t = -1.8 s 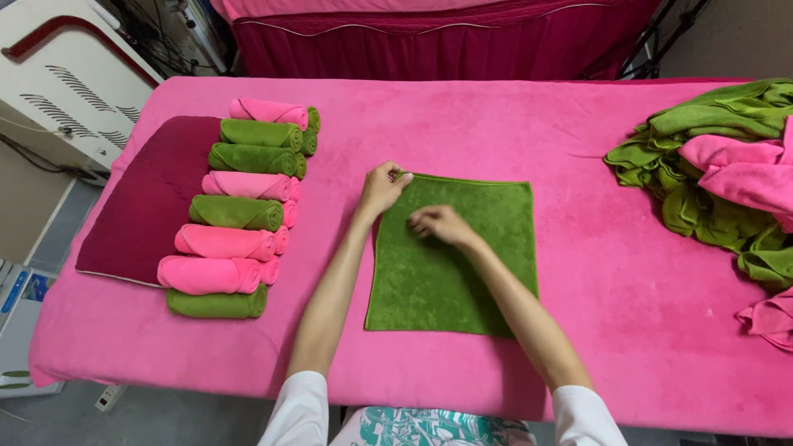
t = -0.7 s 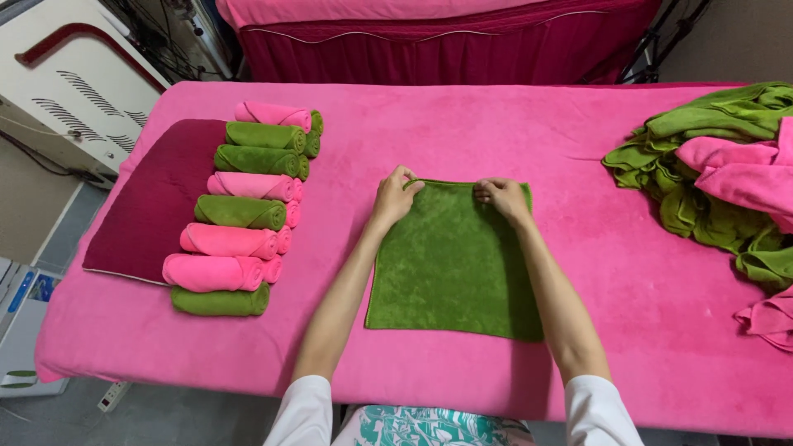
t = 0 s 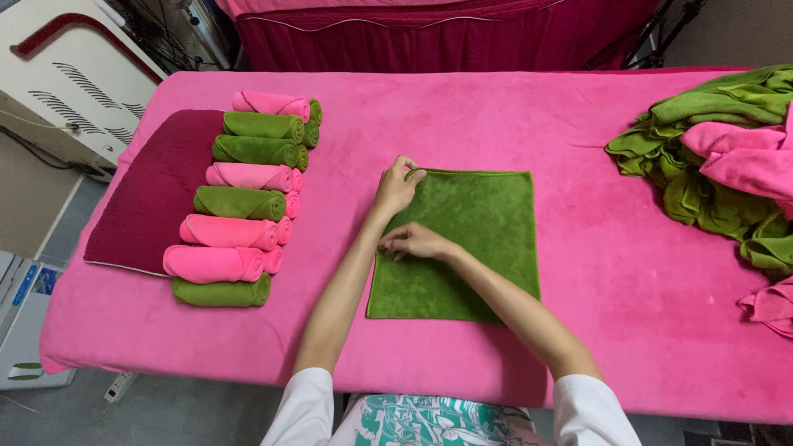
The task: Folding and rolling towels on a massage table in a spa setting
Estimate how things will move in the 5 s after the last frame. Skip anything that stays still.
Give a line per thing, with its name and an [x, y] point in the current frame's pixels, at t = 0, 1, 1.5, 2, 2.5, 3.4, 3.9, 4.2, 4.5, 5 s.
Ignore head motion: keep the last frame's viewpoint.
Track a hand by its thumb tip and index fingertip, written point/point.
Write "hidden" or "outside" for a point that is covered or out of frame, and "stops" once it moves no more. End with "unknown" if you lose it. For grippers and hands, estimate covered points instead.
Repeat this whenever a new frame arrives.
left hand: [421, 172]/[416, 170] [447, 198]/[440, 193] [469, 250]/[472, 242] [473, 254]/[478, 247] [437, 251]/[425, 223] [379, 255]/[394, 246] [484, 259]/[482, 234] [489, 246]/[485, 232] [488, 261]/[483, 234] [401, 247]/[404, 235]
right hand: [386, 245]/[378, 243] [466, 187]/[460, 180] [484, 178]/[481, 167] [488, 176]/[483, 167] [433, 212]/[427, 194] [478, 181]/[484, 166] [486, 182]/[483, 167] [488, 179]/[485, 165] [489, 177]/[488, 163] [421, 225]/[410, 209]

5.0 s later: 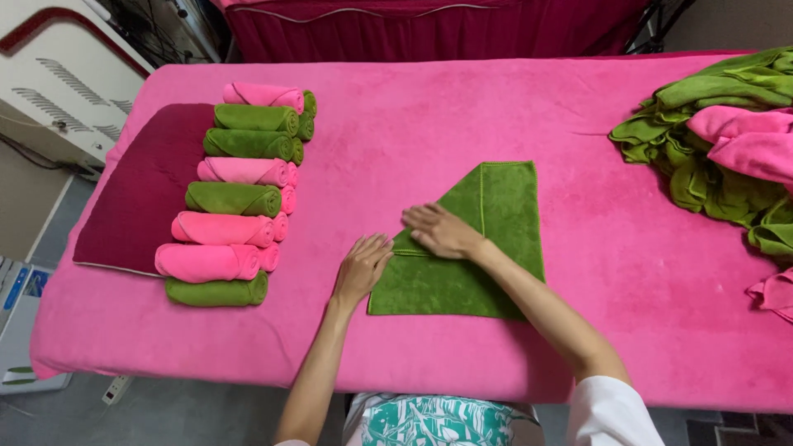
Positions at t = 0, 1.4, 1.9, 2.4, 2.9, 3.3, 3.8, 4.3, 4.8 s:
green square towel: [466, 248] [474, 242] [480, 249] [481, 276] [480, 275] [486, 271] [481, 269] stops
left hand: [393, 255]/[396, 242] [392, 248]/[396, 240] [464, 285]/[462, 274] [542, 354]/[546, 342] [543, 332]/[548, 312] [544, 247]/[548, 225] [529, 245]/[535, 228] [464, 301]/[469, 283] [525, 243]/[538, 225]
right hand: [413, 233]/[402, 216] [436, 216]/[424, 203] [528, 174]/[532, 157] [616, 341]/[604, 318] [562, 316]/[546, 296] [553, 304]/[538, 288] [558, 300]/[538, 280] [563, 301]/[545, 279] [550, 297]/[531, 283]

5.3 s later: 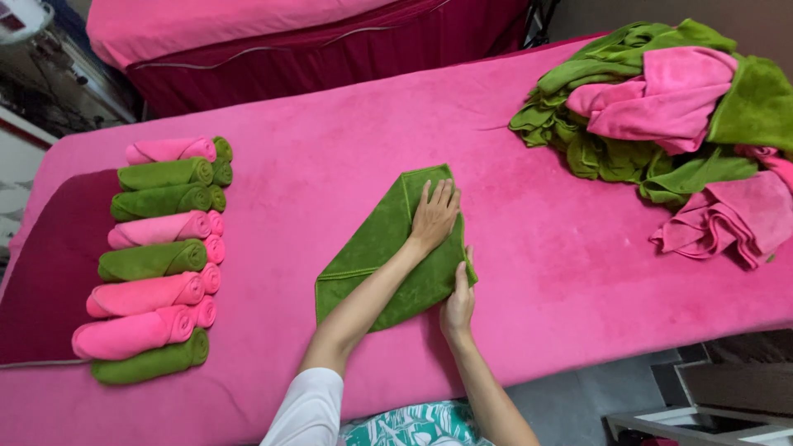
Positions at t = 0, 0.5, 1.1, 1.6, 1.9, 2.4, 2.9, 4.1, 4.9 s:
green square towel: [401, 253] [404, 252] [401, 251] [397, 250] [391, 250] [386, 258] [373, 260] [387, 248] [387, 244]
left hand: [460, 210]/[459, 189] [421, 263]/[423, 244] [422, 262]/[423, 245] [467, 195]/[461, 176] [439, 221]/[437, 201] [395, 302]/[392, 281] [382, 343]/[376, 329] [363, 221]/[362, 213] [362, 220]/[360, 213]
right hand: [467, 262]/[466, 250] [468, 258]/[474, 241] [469, 261]/[479, 245] [464, 256]/[479, 240] [460, 251]/[478, 232] [438, 243]/[462, 223] [382, 213]/[412, 193] [421, 213]/[420, 194] [431, 213]/[426, 193]

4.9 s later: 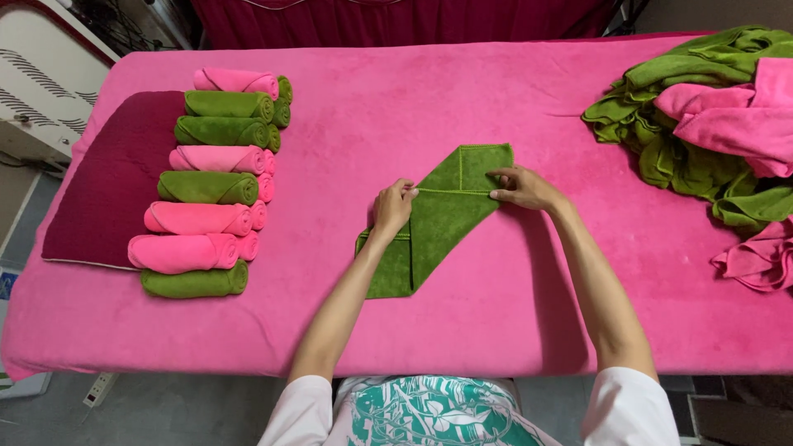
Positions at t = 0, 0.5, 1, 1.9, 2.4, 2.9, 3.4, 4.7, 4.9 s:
left hand: [416, 191]/[414, 184] [466, 276]/[452, 240] [454, 287]/[444, 255] [430, 258]/[429, 235] [434, 215]/[429, 193] [429, 199]/[427, 194] [430, 255]/[434, 226] [419, 298]/[426, 288] [414, 282]/[419, 277]
right hand: [490, 197]/[488, 175] [487, 195]/[486, 174] [476, 244]/[469, 233] [466, 233]/[454, 211] [472, 220]/[465, 198] [494, 205]/[491, 184] [478, 248]/[461, 219] [468, 243]/[458, 233] [464, 240]/[455, 229]

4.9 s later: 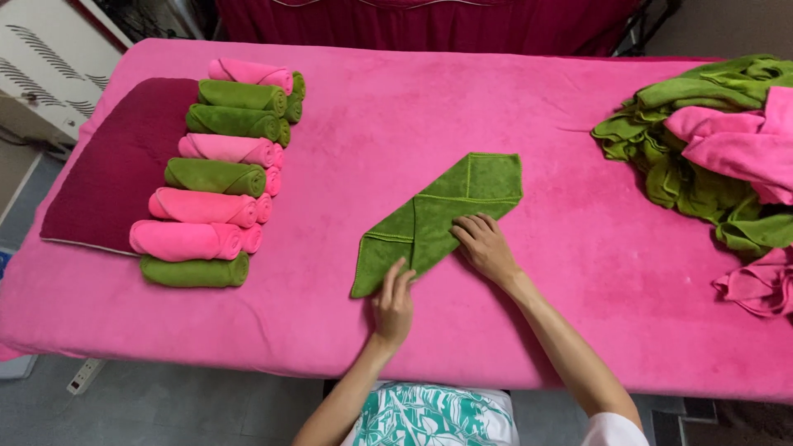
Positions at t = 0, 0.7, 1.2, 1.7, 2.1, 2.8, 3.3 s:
green square towel: [435, 222] [396, 193] [428, 225] [436, 210] [435, 212] [442, 212] [442, 206]
left hand: [407, 276]/[412, 272] [397, 111]/[404, 110] [461, 139]/[464, 141] [395, 248]/[372, 229] [421, 285]/[387, 253] [404, 195]/[406, 172] [403, 188]/[400, 167]
right hand: [459, 239]/[451, 228] [420, 204]/[418, 206] [447, 203]/[446, 211] [451, 232]/[470, 200] [464, 253]/[465, 230] [478, 159]/[489, 149] [434, 167]/[451, 150]

